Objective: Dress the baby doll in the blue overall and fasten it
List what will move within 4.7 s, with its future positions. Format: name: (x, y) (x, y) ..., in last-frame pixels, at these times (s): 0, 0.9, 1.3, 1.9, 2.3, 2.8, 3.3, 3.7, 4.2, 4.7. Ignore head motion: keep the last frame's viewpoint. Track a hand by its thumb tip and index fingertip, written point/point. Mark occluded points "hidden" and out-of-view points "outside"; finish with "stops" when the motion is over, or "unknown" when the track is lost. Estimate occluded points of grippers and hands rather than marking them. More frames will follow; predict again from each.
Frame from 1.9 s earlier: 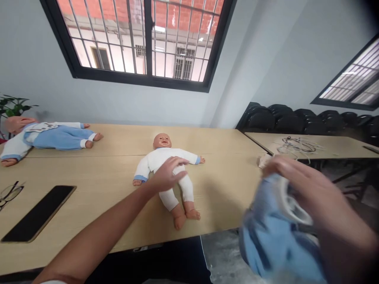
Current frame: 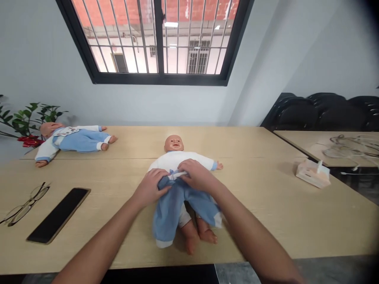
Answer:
light blue baby overall: (179, 196) (180, 199) (185, 199) (193, 223) (197, 235) (197, 233) (195, 218) (186, 217) (185, 211) (181, 211)
baby doll in white top: (177, 163) (177, 163) (177, 163) (177, 163) (177, 170) (178, 164) (183, 164) (184, 162) stops
left hand: (169, 184)/(171, 173) (168, 185)/(171, 184) (173, 214)/(176, 195) (172, 235)/(183, 218) (177, 253)/(193, 245) (175, 261)/(174, 255) (163, 203)/(172, 199) (164, 190)/(154, 183) (168, 192)/(168, 181) (166, 191)/(156, 177)
right hand: (181, 176)/(179, 173) (179, 200)/(170, 183) (179, 189)/(176, 184) (187, 206)/(188, 215) (174, 190)/(184, 196) (178, 172)/(178, 176) (179, 178)/(181, 169) (180, 173)/(181, 166) (181, 173)/(182, 168) unknown

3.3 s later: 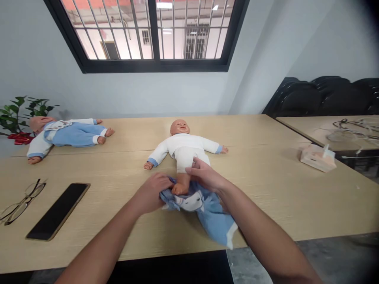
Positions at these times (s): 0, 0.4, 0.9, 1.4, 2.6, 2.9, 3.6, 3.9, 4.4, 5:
light blue baby overall: (201, 208) (192, 208) (191, 201) (187, 201) (190, 175) (195, 176) (198, 171) (194, 172) (195, 171) (193, 167)
baby doll in white top: (187, 152) (189, 151) (191, 150) (192, 150) (195, 152) (199, 149) stops
left hand: (167, 195)/(176, 191) (167, 182)/(156, 175) (172, 184)/(171, 172) (169, 182)/(158, 168) (171, 214)/(166, 209) (174, 184)/(168, 180) (196, 172)/(197, 160) (194, 155)/(195, 150) (194, 157)/(194, 152) (193, 154)/(192, 149)

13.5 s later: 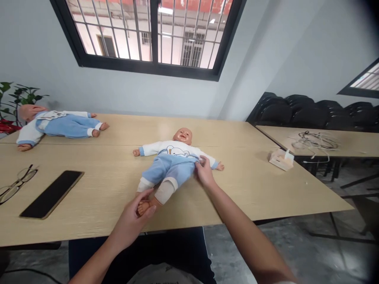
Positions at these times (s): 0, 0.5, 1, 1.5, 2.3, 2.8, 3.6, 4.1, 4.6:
light blue baby overall: (172, 167) (176, 167) stops
left hand: (155, 205)/(153, 191) (198, 230)/(188, 194) (164, 154)/(162, 151) (165, 150)/(165, 152) (162, 153)/(164, 149) (159, 150)/(160, 149) (157, 154)/(158, 153) (161, 156)/(162, 153) (163, 152)/(161, 148)
right hand: (195, 161)/(197, 157) (189, 170)/(195, 156) (189, 148)/(190, 143) (173, 148)/(175, 149) (176, 145)/(174, 149) (173, 146)/(172, 147) (172, 154)/(171, 148) (176, 150)/(174, 148) (176, 148)/(175, 144)

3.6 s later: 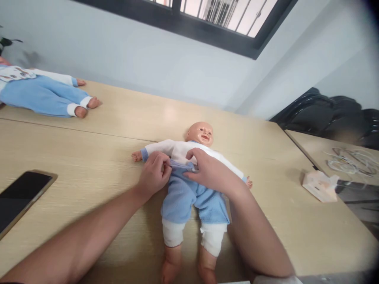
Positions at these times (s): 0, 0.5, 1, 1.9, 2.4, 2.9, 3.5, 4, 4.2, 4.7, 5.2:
light blue baby overall: (194, 192) (194, 191) (194, 189) (194, 189) (193, 188) (193, 189) (192, 193) (188, 191) (189, 190) (191, 182) (188, 182)
left hand: (165, 165)/(168, 165) (170, 168)/(172, 163) (174, 162)/(171, 153) (171, 162)/(171, 154) (166, 159)/(168, 157) (167, 164)/(166, 161) (165, 155)/(163, 152) (170, 159)/(167, 153) (175, 167)/(175, 153) (156, 162)/(162, 155) (149, 152)/(154, 151)
right hand: (189, 172)/(188, 160) (195, 166)/(192, 162) (195, 162)/(194, 154) (203, 157)/(199, 159) (161, 148)/(149, 144) (186, 146)/(169, 143) (178, 159)/(167, 161) (169, 143)/(172, 147) (168, 141)/(176, 145) (185, 135)/(189, 138) (194, 133)/(197, 146)

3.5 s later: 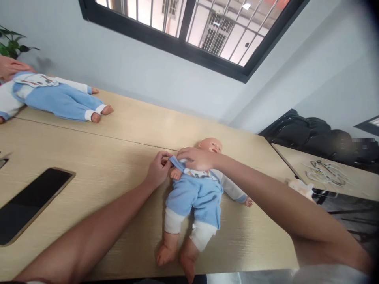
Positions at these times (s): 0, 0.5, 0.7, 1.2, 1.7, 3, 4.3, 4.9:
light blue baby overall: (195, 193) (193, 191) (194, 190) (192, 186) (191, 185) (195, 193) (203, 199) (201, 197)
left hand: (172, 160)/(170, 157) (178, 163)/(174, 158) (181, 171)/(181, 159) (166, 165)/(171, 160) (158, 157)/(162, 157) (214, 170)/(217, 170) (215, 174)/(221, 168) (215, 171)/(218, 170)
right hand: (184, 163)/(175, 165) (178, 149)/(180, 153) (176, 148)/(183, 152) (188, 144)/(192, 147) (196, 143)/(198, 153) (226, 185)/(226, 183) (234, 183)/(227, 179) (227, 186)/(229, 181)

